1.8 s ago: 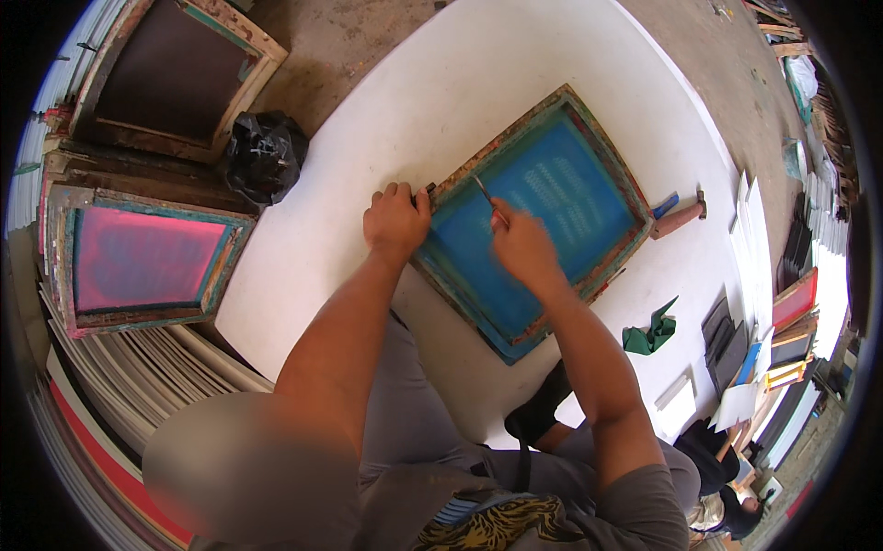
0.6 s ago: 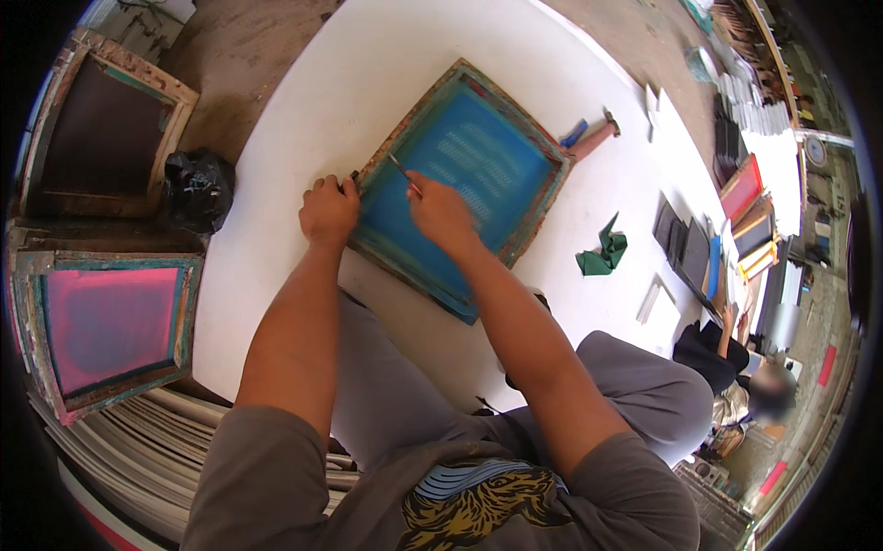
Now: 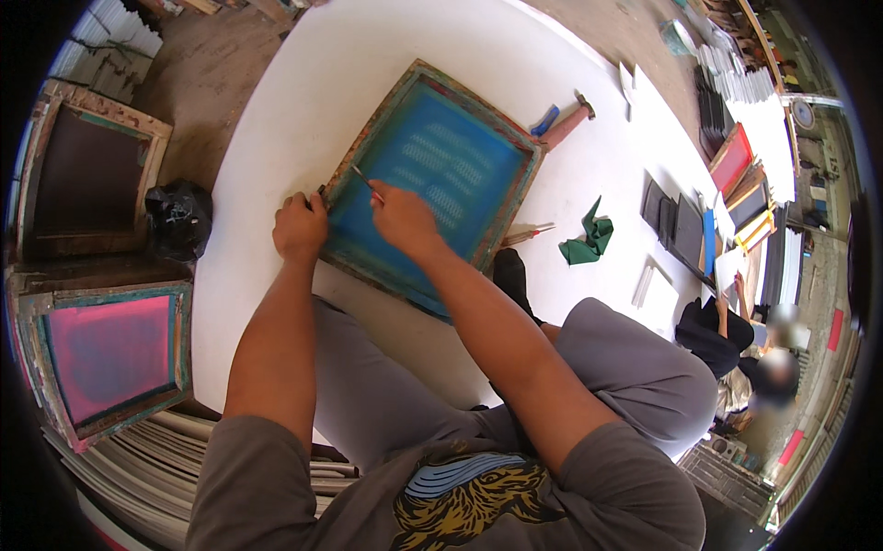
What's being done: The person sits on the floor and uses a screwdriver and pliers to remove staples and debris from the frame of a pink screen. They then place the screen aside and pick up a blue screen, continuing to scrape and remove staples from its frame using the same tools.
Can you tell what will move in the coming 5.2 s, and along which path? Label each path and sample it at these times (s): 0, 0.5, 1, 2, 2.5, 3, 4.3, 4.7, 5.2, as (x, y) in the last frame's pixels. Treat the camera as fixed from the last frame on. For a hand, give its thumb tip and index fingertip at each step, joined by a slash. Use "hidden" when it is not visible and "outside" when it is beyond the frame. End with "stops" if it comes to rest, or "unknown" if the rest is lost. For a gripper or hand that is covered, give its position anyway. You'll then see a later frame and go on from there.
red and black handled screwdriver: (373, 190) (372, 192) (546, 212) (440, 154) (380, 182) (385, 204) (378, 192) (381, 192) (390, 190)
brown and red handled screwdriver: (524, 236) (524, 236) (524, 236) (441, 159) (426, 151) stops
left hand: (315, 192)/(306, 206) (317, 192)/(306, 205) (310, 189)/(299, 206) (319, 202)/(309, 217) (327, 199)/(315, 206) (335, 202)/(316, 212) (339, 221)/(319, 212) stops
right hand: (379, 200)/(375, 184) (377, 205)/(376, 187) (531, 218)/(546, 218) (439, 161)/(444, 152) (377, 196)/(383, 175) (386, 217)/(384, 193) (385, 213)/(382, 191) (389, 208)/(384, 189) (393, 200)/(386, 179)

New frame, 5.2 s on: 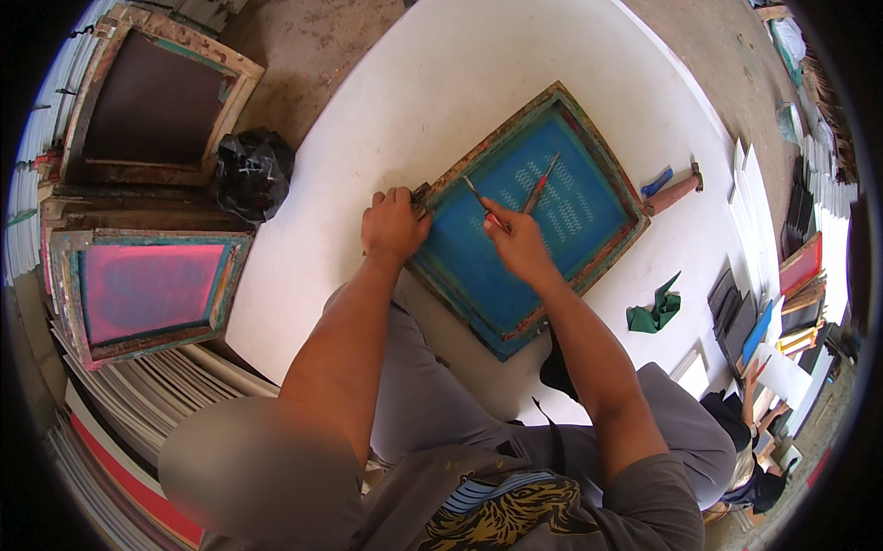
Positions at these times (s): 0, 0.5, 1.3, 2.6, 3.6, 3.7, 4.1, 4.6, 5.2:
red and black handled screwdriver: (487, 209) (477, 212) (496, 201) stops

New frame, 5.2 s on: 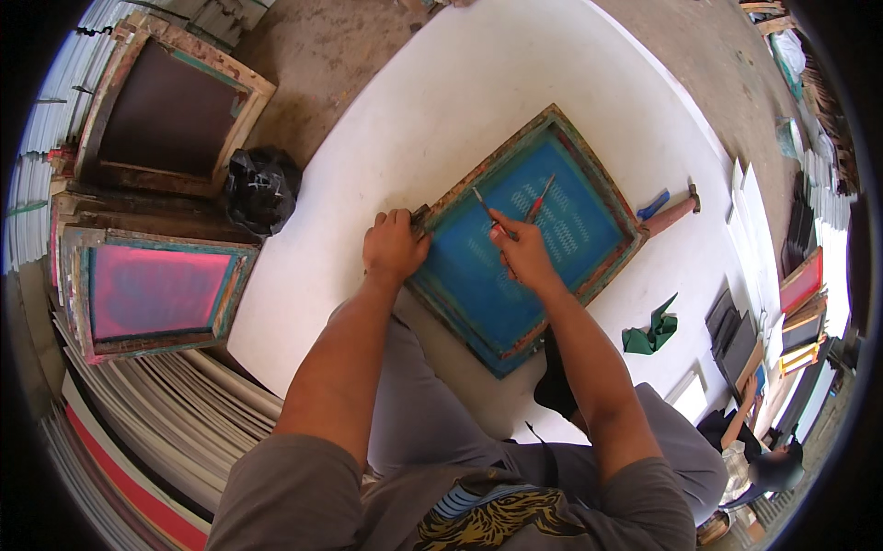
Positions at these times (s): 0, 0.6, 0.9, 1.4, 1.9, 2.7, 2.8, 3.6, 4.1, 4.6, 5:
red and black handled screwdriver: (494, 222) (503, 228) (504, 218) (498, 211) (500, 217) (507, 228) (510, 217) (508, 211) (506, 212) (504, 223) (508, 223)
right hand: (493, 235)/(493, 212) (504, 231)/(498, 216) (504, 230)/(503, 208) (504, 229)/(501, 209) (502, 228)/(499, 207) (507, 221)/(498, 211) (508, 224)/(503, 210) (511, 224)/(509, 203) (506, 219)/(507, 196) (502, 223)/(496, 211) (508, 219)/(499, 208)

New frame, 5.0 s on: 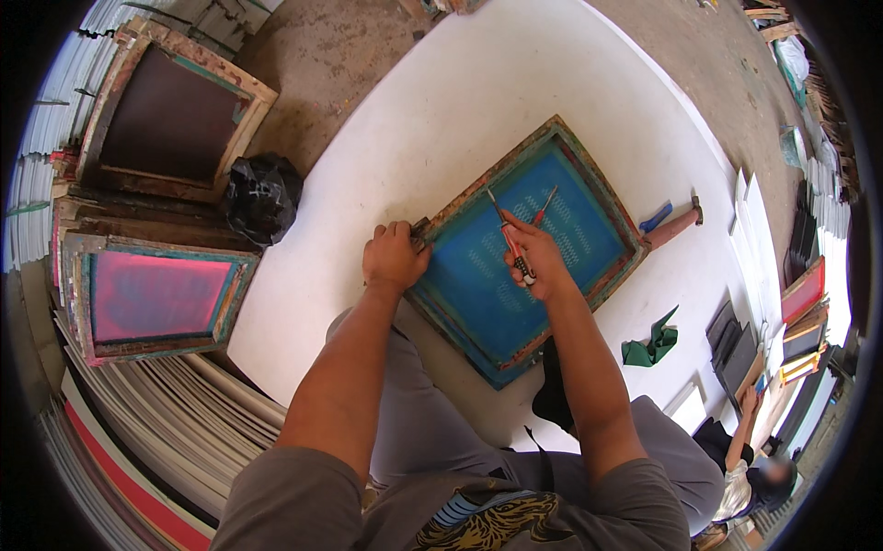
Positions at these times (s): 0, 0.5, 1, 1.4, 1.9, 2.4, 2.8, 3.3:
red and black handled screwdriver: (509, 234) (513, 219) (511, 212) (512, 219) (511, 218) (520, 212) (520, 213) (513, 207)
right hand: (509, 230)/(500, 219) (514, 230)/(513, 209) (514, 227)/(512, 210) (512, 226)/(507, 209) (509, 223)/(507, 203) (523, 222)/(523, 200) (522, 222)/(520, 202) (515, 223)/(514, 206)

